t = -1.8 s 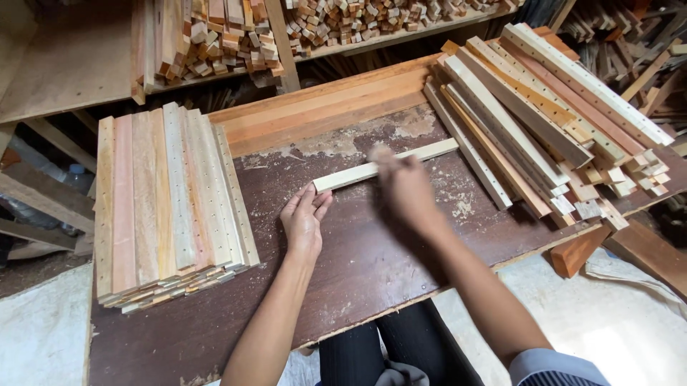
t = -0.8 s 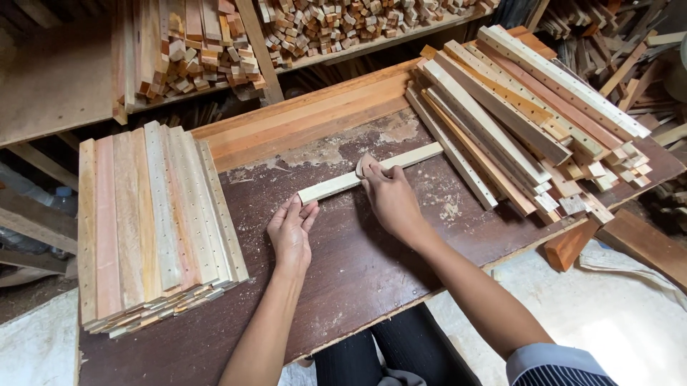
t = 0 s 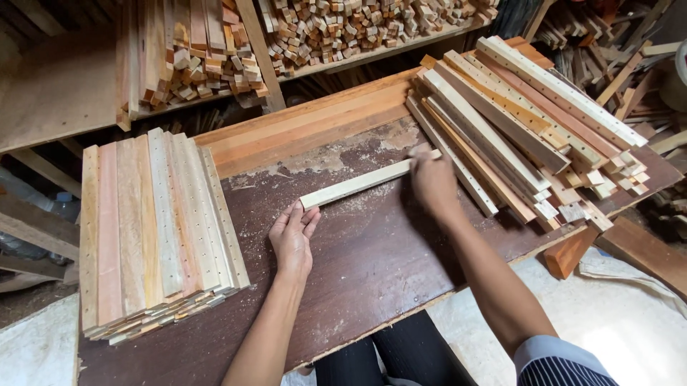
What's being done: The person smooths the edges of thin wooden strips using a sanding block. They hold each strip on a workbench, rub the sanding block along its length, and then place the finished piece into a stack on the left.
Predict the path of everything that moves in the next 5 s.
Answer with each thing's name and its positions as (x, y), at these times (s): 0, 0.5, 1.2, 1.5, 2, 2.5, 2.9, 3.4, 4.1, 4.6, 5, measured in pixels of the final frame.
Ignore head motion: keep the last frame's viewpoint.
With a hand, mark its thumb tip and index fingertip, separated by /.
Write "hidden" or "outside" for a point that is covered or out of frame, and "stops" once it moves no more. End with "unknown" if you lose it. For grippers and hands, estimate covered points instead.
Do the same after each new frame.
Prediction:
brown sanding block: (421, 155) (408, 161) (312, 195) (413, 154) (376, 169) (317, 190) (369, 169) (428, 152) (403, 163) (412, 161) (309, 200)
left hand: (299, 204)/(302, 200) (299, 203)/(302, 201) (299, 204)/(301, 199) (297, 202)/(300, 198) (296, 202)/(297, 197) (297, 202)/(298, 197) (296, 203)/(298, 198) (307, 201)/(299, 199) (316, 210)/(300, 204) (314, 211)/(299, 205) (309, 216)/(300, 207)
right hand: (410, 163)/(418, 162) (402, 170)/(408, 170) (311, 213)/(311, 201) (407, 162)/(412, 158) (372, 188)/(380, 185) (315, 209)/(320, 203) (366, 183)/(373, 180) (421, 153)/(425, 158) (390, 177)/(389, 166) (408, 174)/(405, 164) (308, 219)/(306, 205)

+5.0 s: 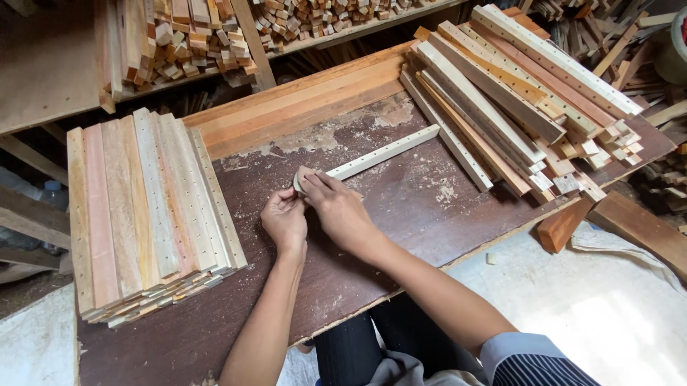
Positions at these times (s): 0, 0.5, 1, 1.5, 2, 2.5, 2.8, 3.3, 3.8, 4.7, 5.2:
brown sanding block: (306, 180) (367, 157) (389, 146) (397, 144) (408, 140) (386, 148) (305, 181) (335, 170) (425, 133) (426, 141) (422, 132)
left hand: (307, 197)/(297, 189) (312, 192)/(297, 188) (311, 193)/(297, 189) (311, 193)/(297, 188) (312, 192)/(298, 187) (314, 194)/(299, 188) (307, 192)/(299, 188) (312, 193)/(298, 188) (312, 190)/(296, 186) (316, 190)/(294, 175) (316, 189)/(295, 176)
right hand: (306, 200)/(303, 185) (365, 174)/(366, 160) (392, 149)/(399, 146) (352, 177)/(350, 164) (400, 138)/(405, 143) (388, 164)/(386, 153) (306, 204)/(302, 186) (333, 183)/(329, 170) (422, 145)/(424, 142) (418, 155)/(422, 151) (415, 142)/(419, 137)

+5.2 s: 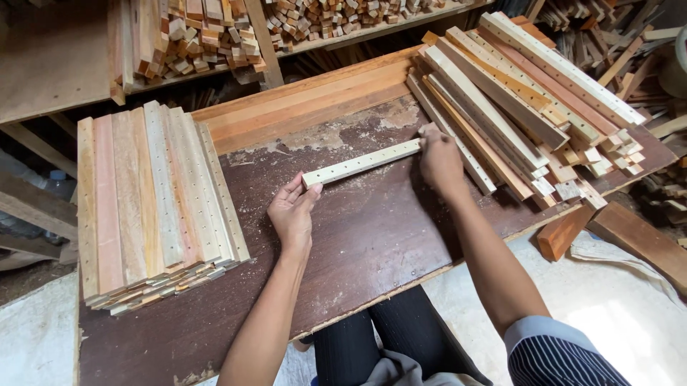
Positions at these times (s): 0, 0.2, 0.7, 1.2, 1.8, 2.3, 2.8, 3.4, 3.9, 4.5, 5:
brown sanding block: (428, 134) (395, 148) (400, 147) (341, 167) (361, 156) (414, 146) (373, 157) (339, 168) (434, 138) (334, 168) (404, 144)
right hand: (421, 144)/(425, 140) (405, 158)/(410, 153) (395, 163)/(399, 156) (329, 179)/(332, 170) (343, 178)/(349, 163) (407, 157)/(411, 150) (370, 177)/(366, 162) (339, 191)/(341, 180) (427, 142)/(430, 142) (329, 183)/(327, 174) (396, 162)/(401, 158)

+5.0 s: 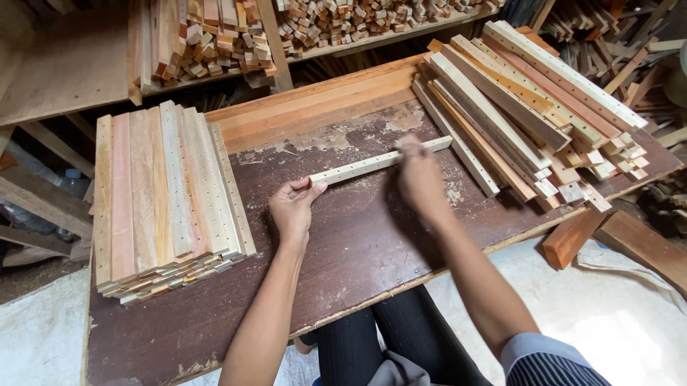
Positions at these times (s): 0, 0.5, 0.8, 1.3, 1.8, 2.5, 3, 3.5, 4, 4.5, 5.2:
brown sanding block: (408, 146) (409, 148) (326, 174) (393, 153) (437, 140) (415, 145) (317, 176) (435, 142) (395, 154) (396, 153) (411, 160)
right hand: (400, 163)/(405, 159) (405, 162)/(409, 153) (326, 193)/(326, 180) (388, 165)/(387, 160) (432, 151)/(440, 149) (413, 157)/(415, 153) (312, 195)/(317, 183) (414, 153)/(419, 149) (386, 171)/(388, 164) (394, 163)/(396, 155) (407, 170)/(406, 166)

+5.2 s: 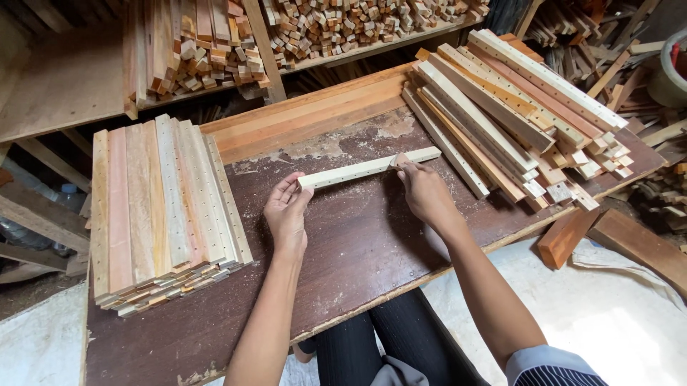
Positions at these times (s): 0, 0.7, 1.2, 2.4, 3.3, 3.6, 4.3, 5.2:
pale wooden strip with drilled holes: (370, 168) (373, 167) (375, 165) (376, 165) (388, 193) (391, 196) (208, 177) (163, 181)
brown sanding block: (401, 163) (402, 152) (345, 169) (340, 172) (393, 220) (391, 221) (235, 199) (177, 199)
left hand: (314, 190)/(297, 174) (321, 194)/(304, 177) (322, 194)/(305, 176) (322, 194)/(304, 176) (345, 218)/(346, 208) (349, 226)/(356, 214) (222, 245)/(211, 222) (170, 235)/(160, 220)
right hand: (398, 173)/(398, 169) (395, 162)/(391, 155) (345, 185)/(341, 176) (334, 190)/(335, 176) (387, 220)/(388, 215) (383, 227)/(381, 223) (223, 238)/(235, 227) (179, 232)/(183, 223)

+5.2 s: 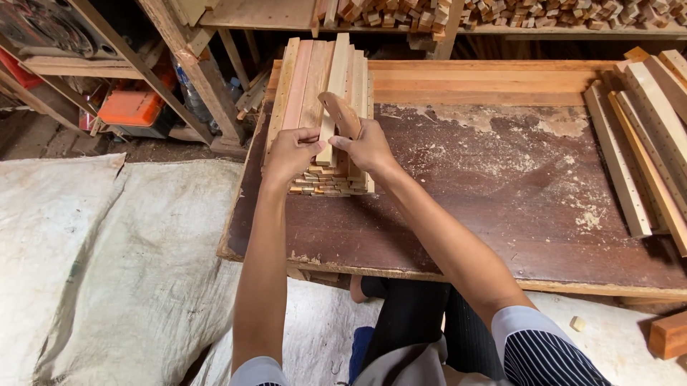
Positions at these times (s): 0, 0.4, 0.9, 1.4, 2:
brown sanding block: (340, 116) (339, 119) (463, 151) (650, 236) (648, 224)
left hand: (322, 144)/(318, 128) (329, 148)/(322, 130) (434, 155)/(428, 128) (615, 232)/(613, 210) (613, 224)/(610, 207)
right hand: (331, 144)/(336, 138) (326, 147)/(334, 142) (445, 162)/(443, 157) (641, 243)/(629, 252) (645, 234)/(627, 236)

